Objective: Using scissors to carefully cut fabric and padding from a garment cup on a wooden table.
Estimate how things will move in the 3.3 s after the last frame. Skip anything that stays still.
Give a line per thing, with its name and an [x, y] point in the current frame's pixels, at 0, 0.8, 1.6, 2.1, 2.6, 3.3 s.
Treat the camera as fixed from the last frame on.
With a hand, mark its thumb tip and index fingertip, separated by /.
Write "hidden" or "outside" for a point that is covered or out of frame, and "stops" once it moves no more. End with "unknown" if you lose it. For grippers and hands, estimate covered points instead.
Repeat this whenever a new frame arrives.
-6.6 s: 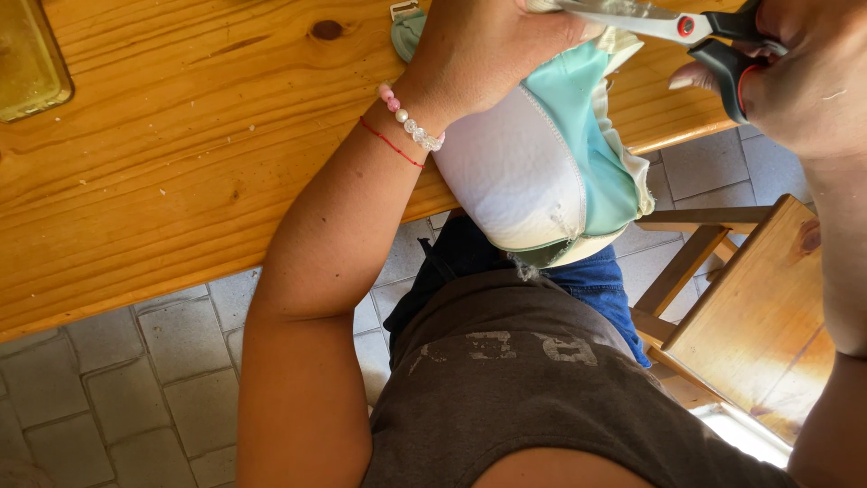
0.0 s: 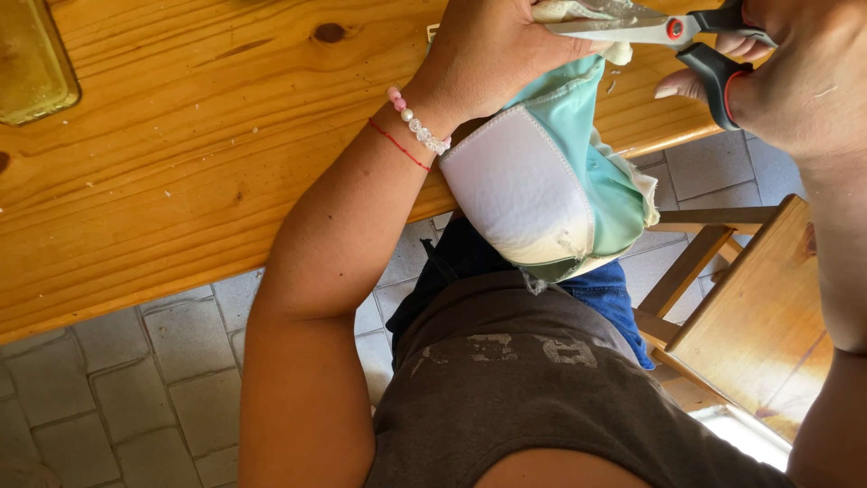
black and red handled scissors: [676, 28] [676, 28] [706, 24] [700, 17] [683, 28] [686, 33]
right hand: [658, 83]/[714, 33] [668, 71]/[712, 36] [696, 67]/[751, 45] [684, 70]/[738, 44] [669, 72]/[728, 52] [664, 81]/[737, 69]

